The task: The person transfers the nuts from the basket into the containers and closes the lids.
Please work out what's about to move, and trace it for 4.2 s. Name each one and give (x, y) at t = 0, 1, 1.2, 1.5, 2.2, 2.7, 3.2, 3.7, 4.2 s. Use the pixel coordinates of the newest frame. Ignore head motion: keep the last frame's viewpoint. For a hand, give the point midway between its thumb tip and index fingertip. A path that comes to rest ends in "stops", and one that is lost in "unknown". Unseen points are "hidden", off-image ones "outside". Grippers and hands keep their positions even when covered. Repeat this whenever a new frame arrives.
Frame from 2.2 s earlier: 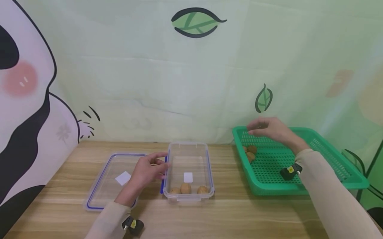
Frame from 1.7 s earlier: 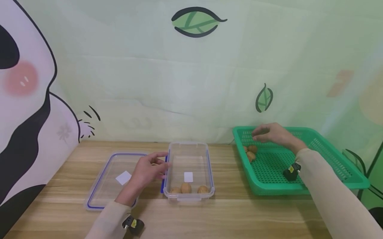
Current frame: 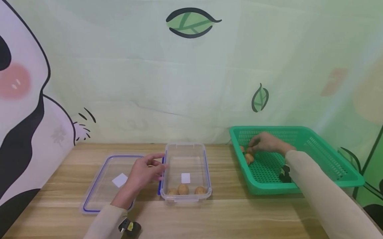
brown walnut: (251, 151) (244, 127) (239, 125) (225, 132) (193, 154) (182, 171) (174, 180) stops
right hand: (242, 147) (238, 125) (233, 124) (221, 129) (192, 150) (181, 164) (172, 174) stops

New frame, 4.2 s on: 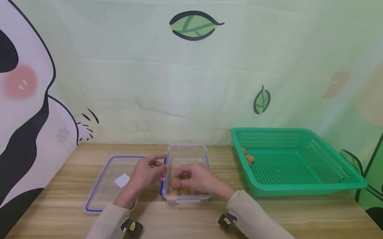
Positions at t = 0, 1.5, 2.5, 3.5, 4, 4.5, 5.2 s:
brown walnut: (175, 183) (183, 177) stops
right hand: (174, 177) (189, 158) (223, 134) (241, 134) (241, 142) (241, 149) (242, 154)

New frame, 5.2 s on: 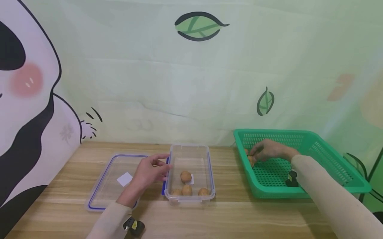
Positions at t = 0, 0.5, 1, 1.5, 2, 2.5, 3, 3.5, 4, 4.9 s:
brown walnut: (252, 159) (251, 150) (249, 133) (235, 129) (217, 143) (198, 171) (190, 185) (188, 189) (186, 188) (186, 188)
right hand: (244, 155) (244, 146) (243, 132) (230, 128) (215, 142) (196, 166) (190, 180) (189, 185) (188, 185) (196, 169)

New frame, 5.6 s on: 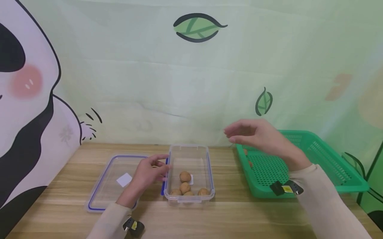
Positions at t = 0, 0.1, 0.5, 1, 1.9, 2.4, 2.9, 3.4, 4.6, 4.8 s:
brown walnut: (251, 164) (251, 164) (251, 164) (251, 164) (251, 164) (251, 164) (252, 163) (252, 159) (243, 133) hidden
right hand: (223, 135) (226, 133) (235, 128) (241, 133) (242, 152) (241, 158) (241, 160) (244, 155) (237, 131) unknown

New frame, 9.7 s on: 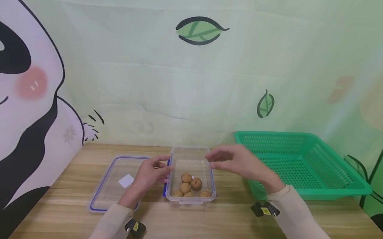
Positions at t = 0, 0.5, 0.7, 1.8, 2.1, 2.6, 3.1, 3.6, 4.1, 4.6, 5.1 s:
brown walnut: (247, 154) (247, 154) (247, 154) (247, 154) (247, 154) (247, 154) (248, 155) (249, 157) (249, 150) (250, 134) (241, 130)
right hand: (205, 159) (220, 144) (225, 139) (240, 138) (241, 142) (240, 148) (241, 152) (240, 153) (240, 145) (242, 131) (235, 128)

